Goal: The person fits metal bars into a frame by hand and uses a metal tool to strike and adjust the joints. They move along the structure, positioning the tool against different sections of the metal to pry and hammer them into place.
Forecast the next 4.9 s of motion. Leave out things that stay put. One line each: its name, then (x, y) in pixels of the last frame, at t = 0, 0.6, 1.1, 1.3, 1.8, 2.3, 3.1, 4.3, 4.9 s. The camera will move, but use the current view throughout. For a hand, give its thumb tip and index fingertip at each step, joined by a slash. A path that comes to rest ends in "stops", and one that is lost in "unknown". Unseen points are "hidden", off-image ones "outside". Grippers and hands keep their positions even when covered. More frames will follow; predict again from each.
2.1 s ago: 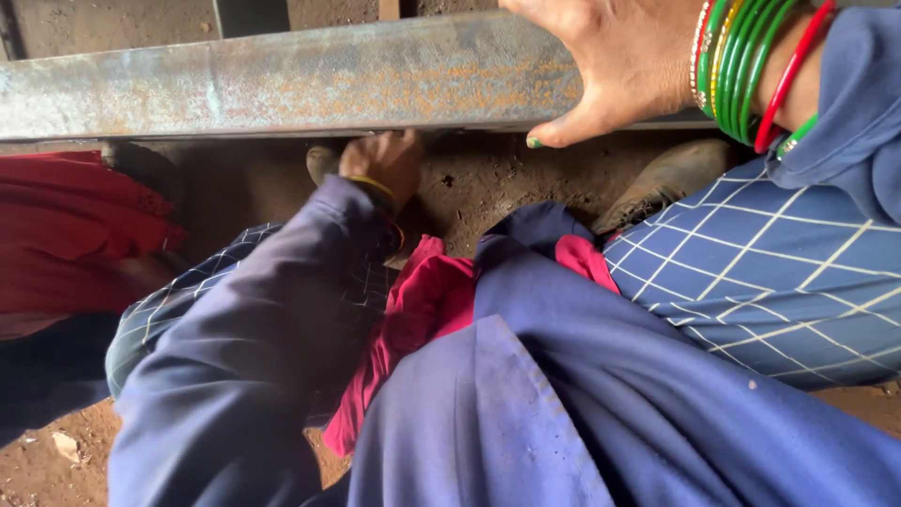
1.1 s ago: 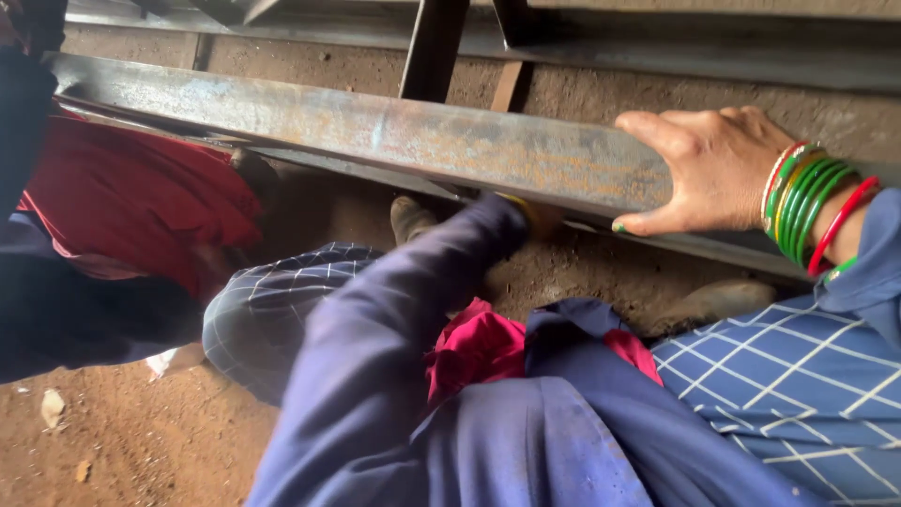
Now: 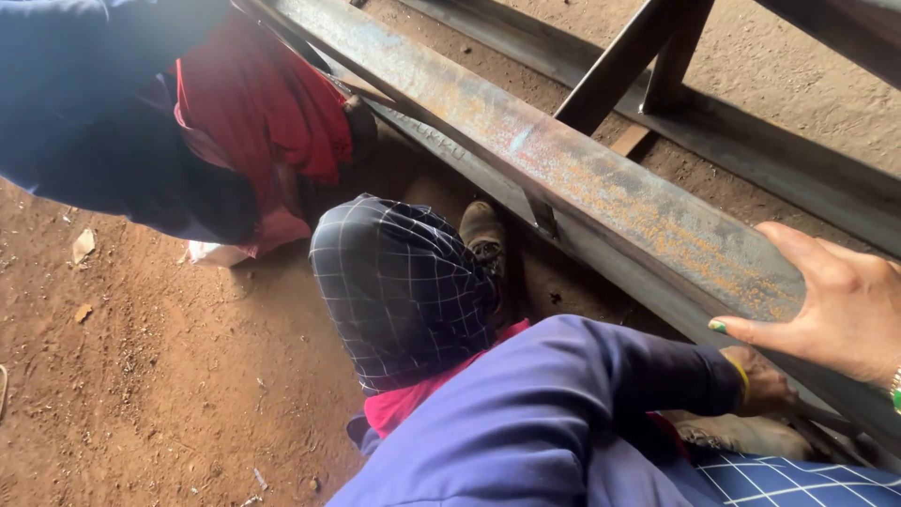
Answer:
steel chisel: (816, 414) (625, 286) (732, 365) (656, 318) (647, 306) (637, 293) (606, 268) (597, 255) (583, 242)
left hand: (757, 386)/(764, 382) (592, 268)/(600, 268) (690, 350)/(692, 347) (625, 319)/(621, 315) (607, 317)/(608, 313) (649, 368)/(666, 362) (669, 327)/(677, 315) (655, 303)/(667, 294) (627, 287)/(652, 279)
right hand: (720, 320)/(761, 225) (723, 335)/(762, 234) (723, 334)/(763, 234) (725, 340)/(763, 240) (732, 338)/(772, 235) (720, 321)/(768, 230) (716, 328)/(759, 238) stops

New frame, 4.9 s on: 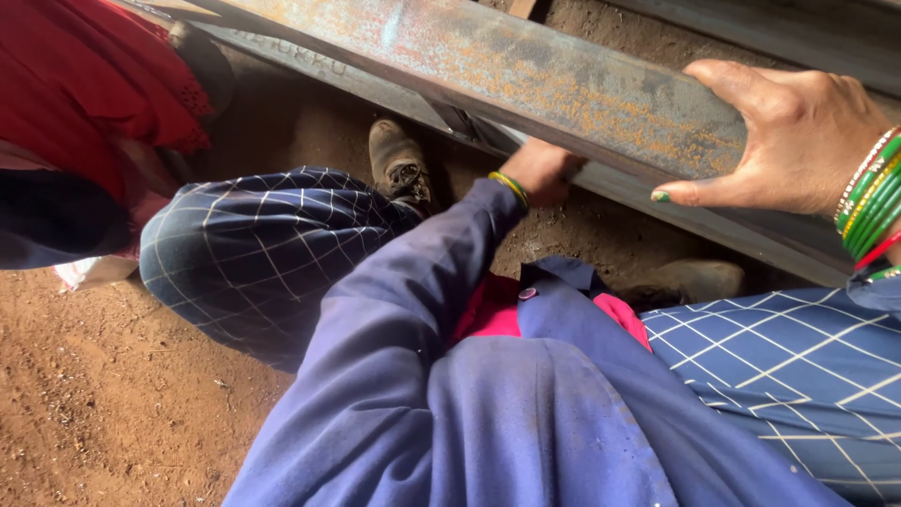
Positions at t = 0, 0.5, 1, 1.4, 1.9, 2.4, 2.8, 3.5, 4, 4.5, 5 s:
steel chisel: (504, 141) (498, 133) (494, 137) (524, 156) (554, 168) (553, 164) (531, 154) (543, 154) (548, 161) (538, 162) (524, 159)
left hand: (563, 175)/(585, 158) (562, 162)/(580, 142) (563, 162)/(577, 145) (589, 199)/(601, 187) (603, 236)/(637, 202) (604, 228)/(633, 202) (600, 204)/(615, 190) (609, 205)/(624, 192) (618, 207)/(622, 198) (601, 219)/(622, 205) (593, 209)/(604, 199)
right hand: (672, 195)/(699, 70) (675, 199)/(702, 72) (674, 203)/(701, 77) (678, 203)/(702, 78) (685, 202)/(711, 71) (685, 205)/(713, 69) (682, 202)/(710, 74) (683, 204)/(710, 72) (683, 208)/(711, 73) stops

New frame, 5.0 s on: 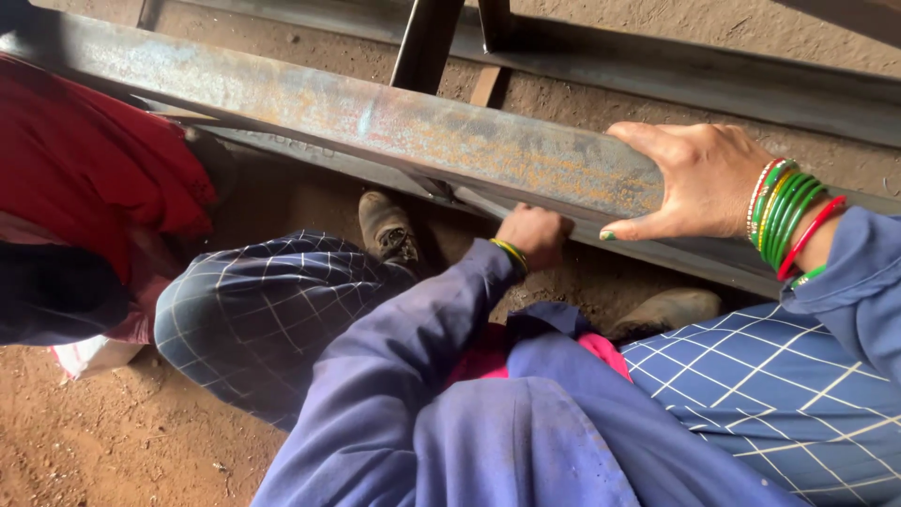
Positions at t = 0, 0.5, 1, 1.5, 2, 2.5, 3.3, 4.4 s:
steel chisel: (490, 207) (484, 203) (474, 200) (496, 208) (494, 201) (446, 192) (353, 176) (351, 83)
left hand: (555, 245)/(564, 236) (545, 241)/(552, 235) (541, 226)/(549, 216) (539, 219)/(510, 205) (491, 184)/(494, 182) (429, 253)/(442, 237) (358, 191)/(358, 166) (365, 112)/(345, 100)
right hand: (616, 229)/(618, 123) (614, 230)/(615, 125) (619, 231)/(615, 127) (625, 232)/(619, 129) (631, 208)/(622, 112) (631, 211)/(621, 106) (586, 191)/(584, 84) (666, 254)/(660, 181)

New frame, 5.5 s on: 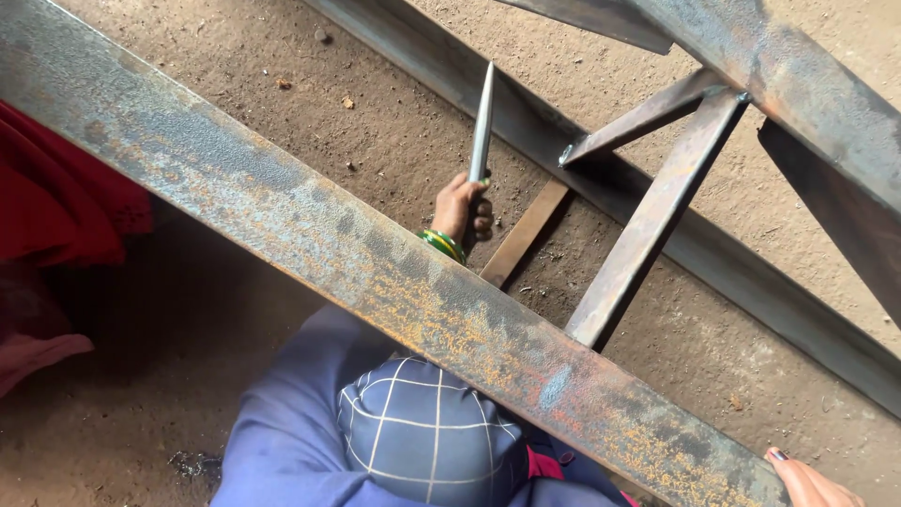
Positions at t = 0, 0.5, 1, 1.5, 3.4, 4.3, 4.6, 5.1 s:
steel chisel: (481, 130) (486, 133) (491, 134) (501, 138) (433, 110) (463, 124) (399, 87) (457, 140)
left hand: (487, 188)/(491, 185) (495, 187)/(494, 184) (504, 187)/(500, 182) (510, 189)/(506, 187) (415, 152)/(409, 159) (429, 167)/(422, 136) (392, 142)/(385, 109) (415, 182)/(413, 162)
right hand: (772, 488)/(769, 450) (771, 492)/(777, 451) (782, 487)/(784, 455) (789, 480)/(787, 456) (881, 502)/(864, 483) (804, 485)/(803, 461) stops

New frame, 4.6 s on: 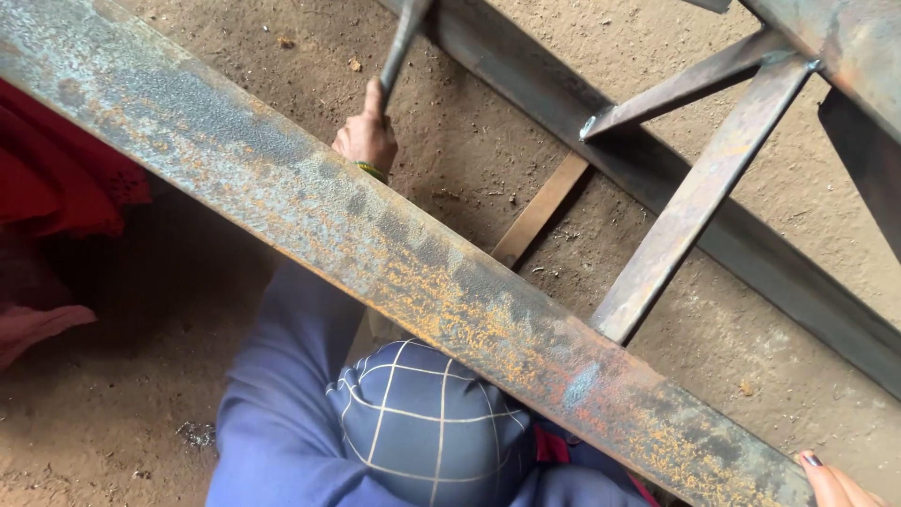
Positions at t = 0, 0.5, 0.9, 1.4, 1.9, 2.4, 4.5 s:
steel chisel: (397, 54) (460, 115) (430, 81) (448, 90) (542, 151) (524, 138) (468, 242)
left hand: (389, 116)/(382, 79) (414, 160)/(412, 139) (414, 143)/(403, 112) (442, 156)/(433, 120) (487, 199)/(501, 159) (485, 198)/(482, 158) (438, 269)/(444, 244)
right hand: (799, 478)/(801, 455) (798, 478)/(798, 454) (802, 490)/(800, 455) (797, 496)/(799, 456) (790, 491)/(794, 458) (799, 495)/(799, 474) (781, 485)/(769, 487)

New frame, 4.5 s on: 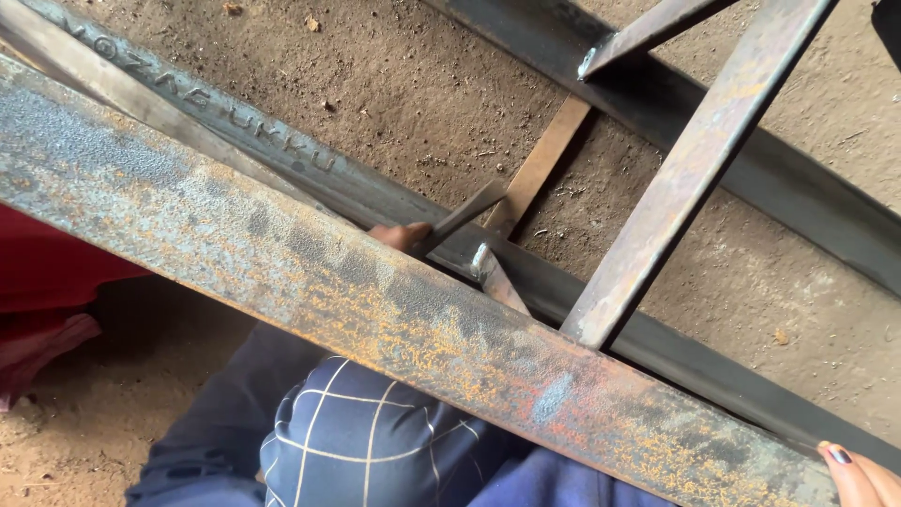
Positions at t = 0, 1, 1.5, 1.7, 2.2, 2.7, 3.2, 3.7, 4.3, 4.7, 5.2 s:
steel chisel: (456, 221) (582, 135) (567, 152) (558, 159) (522, 101) (644, 70) (644, 71) (642, 59) (658, 83) (624, 155) (566, 213)
left hand: (426, 254)/(431, 226) (568, 185)/(560, 150) (545, 198)/(540, 167) (537, 210)/(528, 180) (503, 184)/(502, 176) (586, 166)/(584, 122) (583, 166)/(580, 115) (585, 159)/(583, 96) (582, 187)/(589, 112) (560, 227)/(570, 171) (521, 266)/(533, 220)
right hand: (821, 445)/(808, 447) outside/(888, 421) (861, 455)/(852, 450) (862, 469)/(851, 446) (868, 474)/(859, 448) (900, 470)/(877, 448) (887, 476)/(871, 455) (887, 464)/(863, 444) (829, 494)/(856, 444) outside/(864, 455) (829, 491)/(859, 446)

